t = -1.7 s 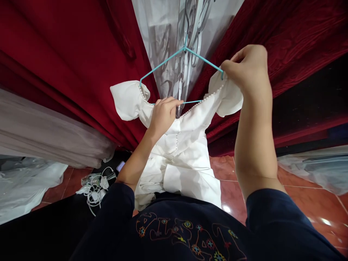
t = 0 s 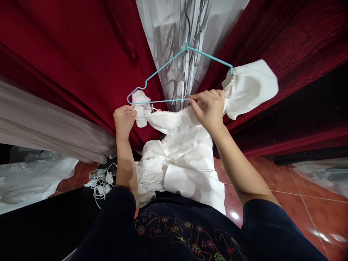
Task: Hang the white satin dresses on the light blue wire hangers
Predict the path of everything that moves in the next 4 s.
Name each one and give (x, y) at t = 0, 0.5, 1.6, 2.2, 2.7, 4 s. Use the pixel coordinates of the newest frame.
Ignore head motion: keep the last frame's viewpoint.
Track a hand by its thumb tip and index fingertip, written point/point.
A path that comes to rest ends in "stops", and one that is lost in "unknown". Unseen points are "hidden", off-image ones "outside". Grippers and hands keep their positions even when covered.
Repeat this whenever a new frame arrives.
left hand: (135, 113)/(136, 111) (158, 99)/(165, 98) (160, 102)/(165, 101) (163, 107)/(167, 106) (123, 96)/(124, 97) (134, 61)/(127, 63)
right hand: (188, 100)/(188, 101) (191, 102)/(189, 99) (240, 108)/(234, 106) (204, 98)/(198, 99) (206, 100)/(201, 101) (202, 101)/(197, 103)

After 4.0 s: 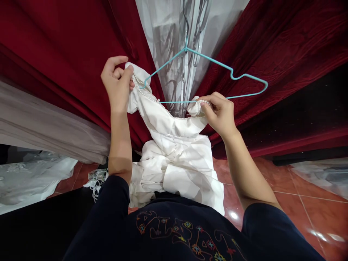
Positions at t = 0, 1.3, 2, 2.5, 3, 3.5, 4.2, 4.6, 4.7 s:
left hand: (133, 61)/(126, 62) (155, 82)/(157, 80) (151, 80)/(152, 76) (156, 81)/(156, 76) (137, 92)/(138, 84) (126, 102)/(131, 105) (159, 102)/(164, 101) (165, 104)/(168, 104) (164, 104)/(167, 104)
right hand: (201, 102)/(196, 103) (259, 83)/(252, 84) (232, 62)/(242, 53) (191, 94)/(188, 91) (186, 103)/(182, 104) (188, 103)/(184, 103) (183, 104)/(180, 104) (222, 87)/(234, 78) (233, 82)/(237, 76)

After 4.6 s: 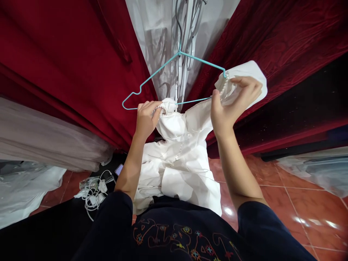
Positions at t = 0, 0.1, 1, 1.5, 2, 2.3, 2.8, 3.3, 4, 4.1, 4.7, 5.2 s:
light blue wire hanger: (179, 78) (179, 78) (185, 81) (185, 77) (186, 78) (186, 78) (185, 79) (185, 80) (186, 79) (182, 79) (179, 79) (178, 79)
left hand: (160, 108)/(163, 108) (159, 108)/(162, 108) (157, 111)/(161, 111) (161, 107)/(165, 107) (129, 119)/(129, 114) (117, 82)/(114, 80) (145, 73)/(140, 70) (131, 82)/(137, 85) (177, 107)/(188, 106) (175, 107)/(187, 106) (170, 110)/(183, 109) (170, 110)/(182, 108)
right hand: (215, 92)/(226, 82) (225, 86)/(228, 81) (231, 91)/(234, 93) (197, 106)/(201, 108) (192, 108)/(196, 111) (195, 112)/(199, 115) (193, 112)/(198, 115) (192, 113)/(198, 115) (195, 113)/(200, 116) (206, 112)/(210, 115) (244, 69)/(249, 77) (231, 78)/(231, 74)

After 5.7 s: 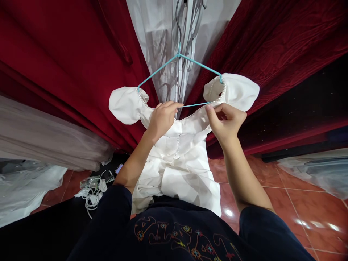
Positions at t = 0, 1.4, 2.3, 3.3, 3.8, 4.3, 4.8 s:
light blue wire hanger: (179, 80) (179, 80) (178, 78) (184, 80) stops
left hand: (171, 110)/(183, 108) (122, 111)/(124, 108) (159, 108)/(164, 107) (164, 109)/(170, 108) (127, 118)/(123, 112) (127, 67)/(123, 66) (144, 96)/(132, 96)
right hand: (206, 106)/(212, 119) (182, 105)/(181, 107) (213, 90)/(219, 79) (207, 109)/(200, 102) (202, 105)/(195, 104) (200, 106)/(193, 108) (200, 106)/(194, 107)

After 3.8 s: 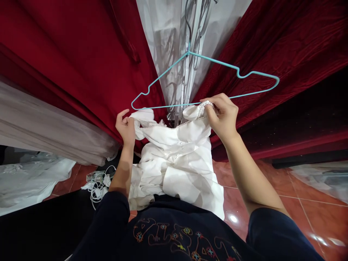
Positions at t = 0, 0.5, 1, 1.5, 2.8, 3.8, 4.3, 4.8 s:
left hand: (132, 115)/(129, 110) (134, 66)/(130, 65) (149, 95)/(137, 94) (142, 87)/(132, 87) (173, 108)/(185, 107) (175, 109)/(184, 107) (145, 92)/(147, 83) unknown
right hand: (207, 104)/(200, 104) (205, 106)/(198, 107) (205, 105)/(199, 107) (203, 106)/(197, 107) (282, 92)/(283, 99) (186, 112)/(183, 105) (189, 108)/(184, 106) (186, 106)/(182, 106)

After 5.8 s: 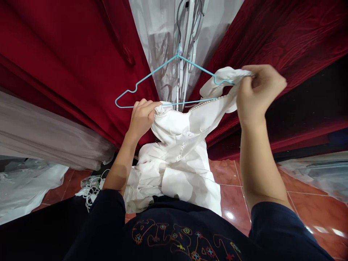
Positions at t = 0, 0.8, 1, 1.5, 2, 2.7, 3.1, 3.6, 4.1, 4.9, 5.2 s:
light blue wire hanger: (177, 80) (187, 81) (187, 81) (187, 81) (188, 81) (186, 81) (184, 80) (181, 81) stops
left hand: (152, 110)/(162, 107) (158, 117)/(164, 114) (141, 123)/(145, 118) (126, 79)/(124, 72) (120, 86)/(125, 74) (165, 98)/(168, 89) (172, 110)/(184, 108) (170, 111)/(180, 110) (167, 112)/(177, 110) (169, 111)/(179, 110) (164, 107)/(168, 101)
right hand: (246, 82)/(238, 73) (195, 106)/(188, 107) (195, 108)/(189, 108) (195, 110)/(189, 110) (195, 108)/(190, 109) (194, 108)/(188, 109) (211, 112)/(206, 106) (257, 77)/(267, 76) (226, 84)/(232, 79) (196, 104)/(192, 97) (182, 109)/(178, 106)

